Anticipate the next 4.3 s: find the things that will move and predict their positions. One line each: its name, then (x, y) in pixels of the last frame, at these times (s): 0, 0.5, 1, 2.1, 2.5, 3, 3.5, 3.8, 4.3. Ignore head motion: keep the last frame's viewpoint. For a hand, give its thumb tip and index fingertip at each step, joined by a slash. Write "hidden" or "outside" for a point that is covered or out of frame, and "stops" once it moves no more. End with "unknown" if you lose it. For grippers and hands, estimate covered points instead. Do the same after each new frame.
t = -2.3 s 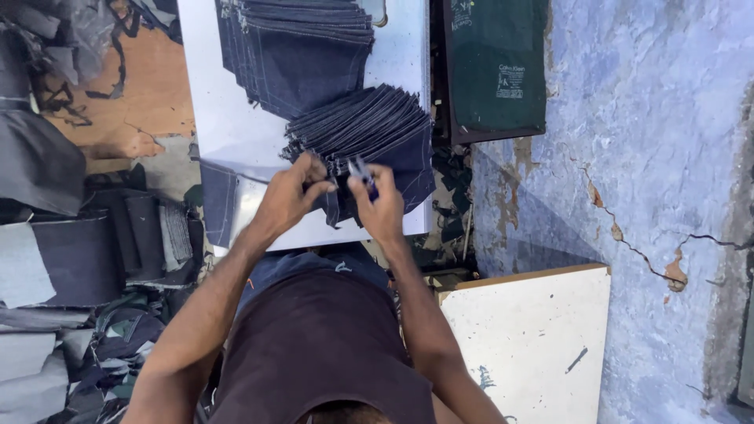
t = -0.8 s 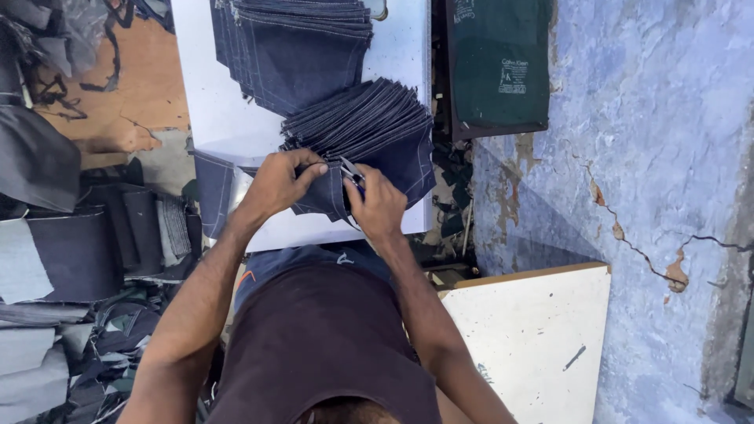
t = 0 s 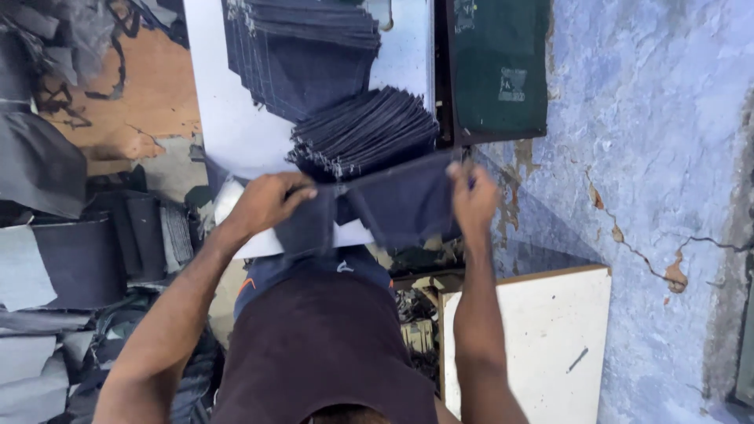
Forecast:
thread snips with purple handle: (468, 172) (363, 187) (365, 217) (357, 212) (465, 162) (359, 179) (430, 196) (449, 177) (362, 180)
dark denim pocket piece: (406, 203) (405, 179) (405, 179) hidden hidden hidden hidden hidden hidden
dark denim pocket piece: (306, 224) (331, 201) (345, 227) (396, 176) hidden hidden hidden hidden hidden
dark denim pocket piece: hidden (225, 188) (225, 188) (337, 208) (405, 177) (410, 175) hidden hidden hidden
dark denim pocket piece: hidden hidden hidden (225, 192) (333, 199) (336, 202) (371, 210) (400, 187) (409, 174)
dark denim pocket piece: hidden hidden hidden hidden (223, 184) (223, 184) (276, 235) (341, 196) (338, 202)
left hand: (312, 194)/(311, 189) (328, 179)/(327, 173) (339, 208)/(340, 202) (338, 199)/(341, 193) (328, 174)/(327, 167) (329, 181)/(328, 175) (325, 199)/(324, 191) (332, 178)/(330, 173) (324, 182)/(324, 174)
right hand: (452, 165)/(459, 171) (356, 192)/(368, 178) (350, 218)/(352, 215) (345, 215)/(354, 208) (449, 160)/(468, 154) (354, 186)/(363, 173) (407, 194)/(414, 195) (436, 170)/(445, 169) (357, 184)/(366, 177)

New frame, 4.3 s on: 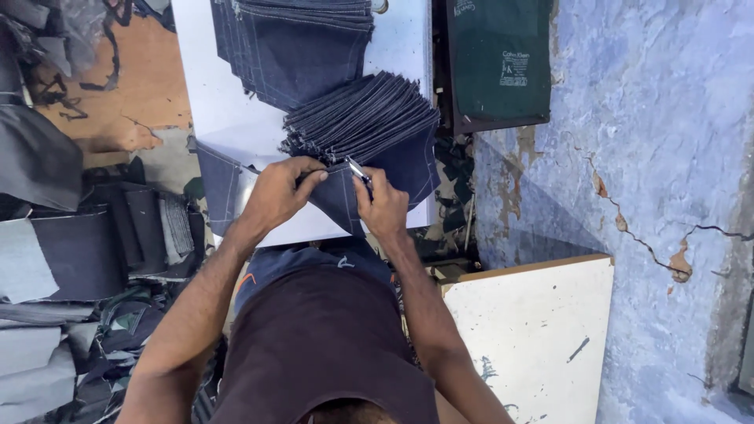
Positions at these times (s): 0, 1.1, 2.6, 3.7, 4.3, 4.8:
thread snips with purple handle: (360, 174) (373, 195) (360, 181) (478, 168) (364, 178) (471, 193)
dark denim pocket piece: (336, 198) (410, 172) hidden hidden hidden hidden
dark denim pocket piece: (218, 186) (331, 196) (408, 170) hidden hidden hidden
dark denim pocket piece: hidden (220, 180) (337, 203) (411, 194) (410, 174) hidden
dark denim pocket piece: hidden hidden (221, 200) (317, 221) (334, 205) (403, 218)
dark denim pocket piece: hidden hidden hidden (216, 195) (216, 195) (301, 233)
left hand: (322, 177)/(321, 169) (339, 179)/(333, 166) (324, 178)/(323, 173) (325, 185)/(326, 180) (333, 186)/(331, 180) (335, 198)/(333, 192)
right hand: (355, 178)/(365, 172) (366, 197)/(381, 184) (356, 184)/(365, 172) (465, 159)/(480, 155) (360, 183)/(369, 177) (454, 181)/(460, 182)

